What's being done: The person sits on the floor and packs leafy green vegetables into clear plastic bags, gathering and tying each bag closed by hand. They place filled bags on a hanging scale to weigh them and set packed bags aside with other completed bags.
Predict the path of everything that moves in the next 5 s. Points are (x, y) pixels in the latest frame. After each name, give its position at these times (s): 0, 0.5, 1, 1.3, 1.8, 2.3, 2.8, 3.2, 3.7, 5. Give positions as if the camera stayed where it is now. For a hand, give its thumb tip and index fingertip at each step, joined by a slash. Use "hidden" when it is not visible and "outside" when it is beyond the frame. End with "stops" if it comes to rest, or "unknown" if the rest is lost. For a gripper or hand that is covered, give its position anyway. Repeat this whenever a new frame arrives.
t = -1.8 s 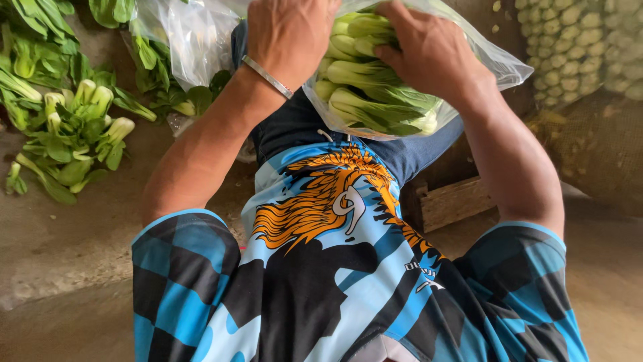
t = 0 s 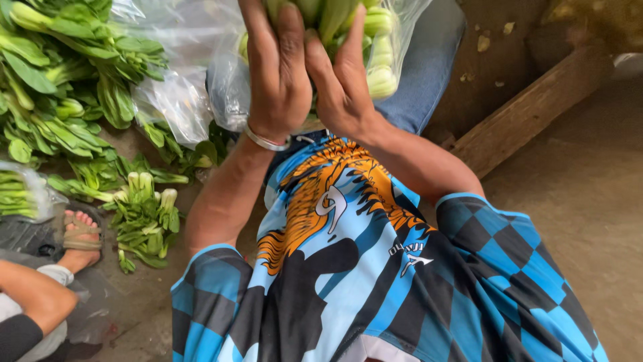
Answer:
clear plastic bag of bok choy: (347, 60) (347, 60) (347, 60) (347, 60) (347, 60) (347, 60) (326, 63) (324, 65) (332, 68) (300, 47)
bunch of bok choy: (316, 18) (324, 19) (333, 20) (315, 27) (333, 46) (325, 37) (307, 42) (305, 40) (316, 52) hidden
right hand: (309, 44)/outside (287, 110)/(295, 77) (369, 10)/outside (327, 52)/(348, 9) (363, 105)/(366, 82) (373, 70)/(409, 24) (464, 26)/(465, 40) (386, 55)/(398, 41) (429, 90)/(438, 82) (291, 2)/outside

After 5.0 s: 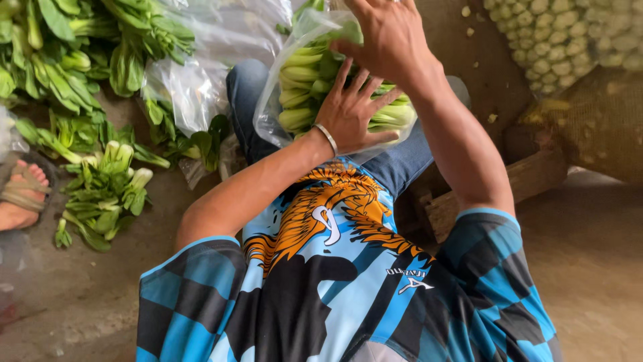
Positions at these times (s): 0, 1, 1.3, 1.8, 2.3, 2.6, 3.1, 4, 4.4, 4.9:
clear plastic bag of bok choy: (332, 85) (329, 103) (334, 101) (328, 96) (341, 82) (341, 83) (340, 84) (335, 97) (327, 70) (325, 80)
left hand: (397, 137)/(400, 88) (383, 123)/(367, 89) (389, 126)/(380, 83) (388, 105)/(377, 58) (382, 104)/(376, 49) (379, 107)/(378, 50) (377, 104)/(375, 50) (380, 112)/(376, 64) (345, 108)/(365, 97) (379, 125)/(383, 121)
right hand: (336, 49)/(350, 3) (374, 20)/(378, 58) (394, 68)/(400, 110) (363, 73)/(362, 90) (330, 160)/(328, 153) (322, 144)/(325, 142) (318, 163)/(343, 164) (325, 198)/(348, 199) (344, 109)/(360, 108) (349, 88)/(330, 44)

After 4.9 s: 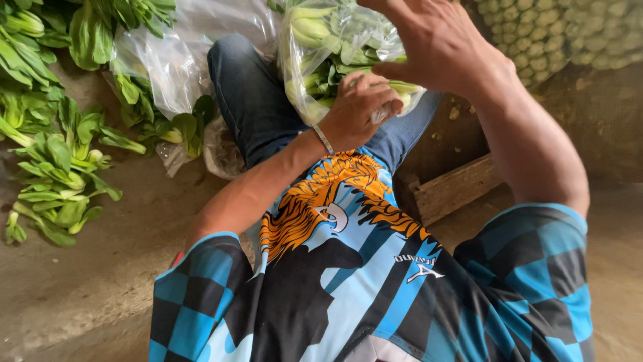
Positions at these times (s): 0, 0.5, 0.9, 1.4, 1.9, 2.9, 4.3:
clear plastic bag of bok choy: (347, 60) (355, 71) (357, 79) (356, 71) (352, 67) (355, 65) (348, 65)
left hand: (395, 110)/(397, 106) (364, 81)/(349, 76) (357, 83)/(348, 72) (375, 107)/(370, 94) (362, 79)/(364, 94) (330, 65)/(321, 64) (343, 119)/(345, 111)

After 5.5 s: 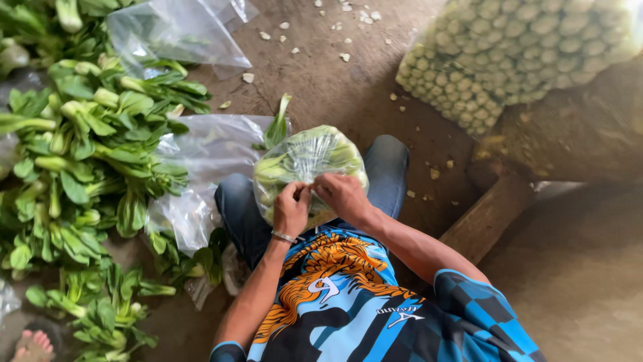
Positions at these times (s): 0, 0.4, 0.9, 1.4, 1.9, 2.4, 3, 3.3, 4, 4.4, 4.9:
clear plastic bag of bok choy: (309, 169) (311, 171) (310, 172) (310, 172) (312, 168) (312, 174) (309, 177) (309, 176) (310, 180) (308, 192) (313, 181)
left hand: (308, 187)/(308, 187) (307, 192)/(306, 190) (313, 204)/(309, 199) (305, 195)/(298, 195) (296, 202)/(290, 196) (282, 222)/(276, 216) (271, 217)/(272, 217) (287, 229)/(246, 185) (320, 193)/(320, 196) (320, 210)/(325, 224) (325, 195)/(328, 212)
right hand: (315, 188)/(317, 184) (316, 199)/(314, 192) (318, 198)/(316, 202) (328, 193)/(340, 195) (357, 181)/(362, 164) (363, 186)/(364, 168) (373, 181)/(377, 170) (364, 194)/(358, 137) (365, 164)/(359, 190) (345, 204)/(346, 228) (327, 150)/(337, 169)

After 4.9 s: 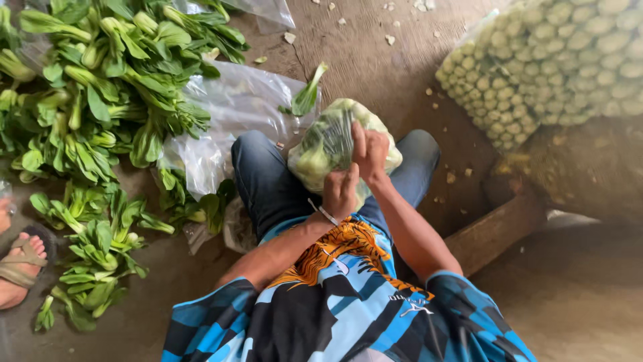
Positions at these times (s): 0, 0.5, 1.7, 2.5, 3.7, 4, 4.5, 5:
clear plastic bag of bok choy: (342, 149) (337, 144) (326, 156) (340, 147) (337, 142) stops
left hand: (352, 164)/(350, 183) (305, 139)/(316, 169) (349, 109)/(344, 132) (350, 123)/(345, 145) (341, 149)/(334, 146) (341, 156)/(340, 151) (343, 161)/(343, 156) (341, 163)/(343, 157)
right hand: (362, 122)/(366, 144) (355, 113)/(360, 138) (373, 118)/(377, 145) (335, 154)/(347, 167) (371, 156)/(353, 128) (355, 162)/(342, 138) (351, 154)/(350, 152) (325, 137)/(334, 137)

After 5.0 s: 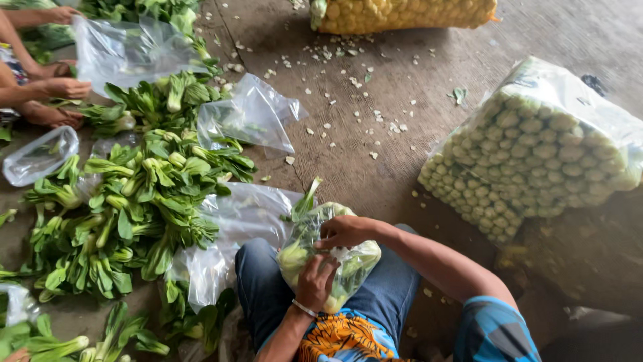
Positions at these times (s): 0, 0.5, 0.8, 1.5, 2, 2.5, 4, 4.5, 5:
left hand: (335, 269)/(337, 263) (348, 280)/(353, 270) (351, 277)/(355, 270) (330, 259)/(329, 258) (339, 232)/(335, 230) (353, 265)/(339, 237) (343, 248)/(339, 249) (339, 250)/(335, 250) (324, 256)/(321, 263)
right hand: (318, 245)/(329, 245) (310, 273)/(323, 277) (329, 271)/(329, 269) (338, 256)/(342, 253) (347, 243)/(340, 232) (365, 244)/(362, 249) (342, 241)/(353, 249) (340, 244)/(350, 241) (340, 231)/(354, 231)

